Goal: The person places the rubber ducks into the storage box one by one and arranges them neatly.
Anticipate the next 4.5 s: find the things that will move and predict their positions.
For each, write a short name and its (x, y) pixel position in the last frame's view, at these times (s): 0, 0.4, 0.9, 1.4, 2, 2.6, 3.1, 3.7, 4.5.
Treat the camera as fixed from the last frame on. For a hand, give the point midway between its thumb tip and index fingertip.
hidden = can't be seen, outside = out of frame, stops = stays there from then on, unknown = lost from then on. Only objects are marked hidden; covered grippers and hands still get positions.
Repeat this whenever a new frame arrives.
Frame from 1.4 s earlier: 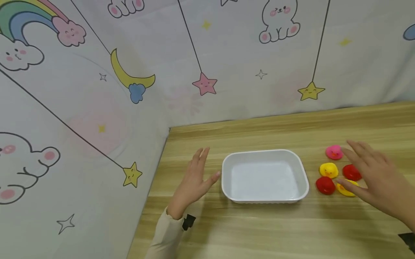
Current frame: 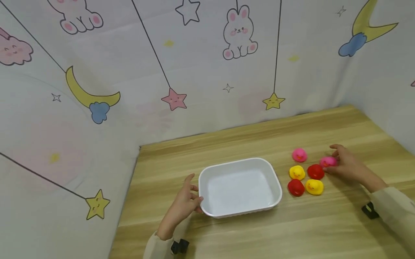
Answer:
pink rubber duck: (329, 163) (330, 160) (321, 151) (295, 143) (275, 146) (243, 155) (215, 158) (210, 170) (212, 185)
right hand: (320, 156) (321, 157) (314, 151) (289, 145) (268, 147) (237, 155) (210, 160) (204, 172) (209, 184)

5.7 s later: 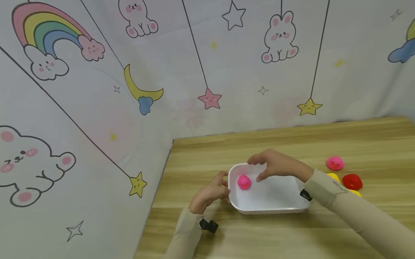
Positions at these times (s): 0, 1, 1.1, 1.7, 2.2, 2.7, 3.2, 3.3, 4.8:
pink rubber duck: (335, 163) (335, 163) (335, 163) (335, 163) (335, 163) (336, 164) (336, 156) (335, 156) (297, 150)
right hand: (248, 171) (313, 151) (319, 153) (339, 159) (328, 161) (326, 163) (327, 155) (327, 154) (291, 150)

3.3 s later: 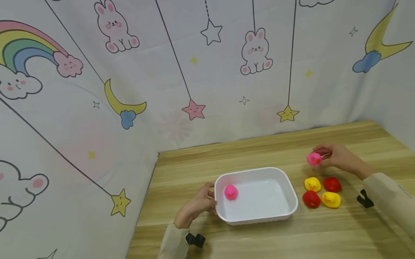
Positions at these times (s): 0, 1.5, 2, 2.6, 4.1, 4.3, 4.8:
pink rubber duck: (314, 159) (278, 155) (260, 159) (245, 173) (247, 189) (247, 190) (250, 191)
right hand: (307, 158) (272, 156) (254, 159) (240, 173) (241, 190) stops

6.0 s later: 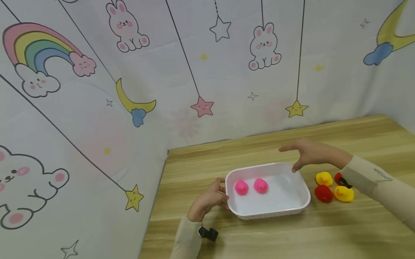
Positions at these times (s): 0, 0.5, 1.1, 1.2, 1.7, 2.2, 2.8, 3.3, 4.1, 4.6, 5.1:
red rubber duck: (340, 178) (340, 178) (340, 178) (340, 178) (346, 176) (345, 173) (341, 161) (332, 158) (306, 152) (289, 152) (277, 160)
right hand: (279, 161) (312, 155) (339, 169) (340, 171) (337, 175) (336, 173) (334, 160) (325, 158) (299, 151) (283, 152) (271, 160)

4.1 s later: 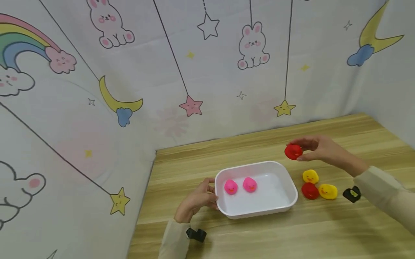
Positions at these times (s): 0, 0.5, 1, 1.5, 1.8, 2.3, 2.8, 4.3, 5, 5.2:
red rubber duck: (293, 151) (277, 152) (266, 160) (265, 170) (267, 176) (269, 184) stops
yellow rubber duck: (328, 191) (328, 191) (328, 191) (328, 191) (328, 191) (328, 191) hidden (331, 188) (329, 180) (328, 173)
right hand: (287, 150) (271, 151) (260, 160) (261, 171) (263, 177) (264, 184) (263, 181) (323, 184) (319, 178) (318, 171)

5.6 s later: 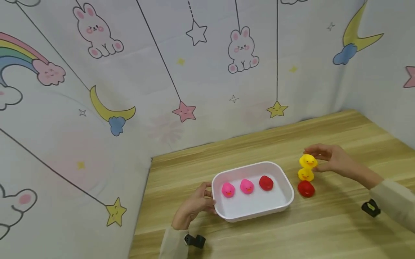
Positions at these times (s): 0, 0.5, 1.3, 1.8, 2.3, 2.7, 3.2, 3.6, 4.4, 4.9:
yellow rubber duck: (308, 161) (286, 154) (248, 158) (223, 167) (225, 188) (228, 200) (229, 206) (231, 207) stops
right hand: (301, 159) (281, 151) (243, 156) (220, 167) (222, 188) (225, 201) (226, 206) (226, 206) (251, 173) (284, 165)

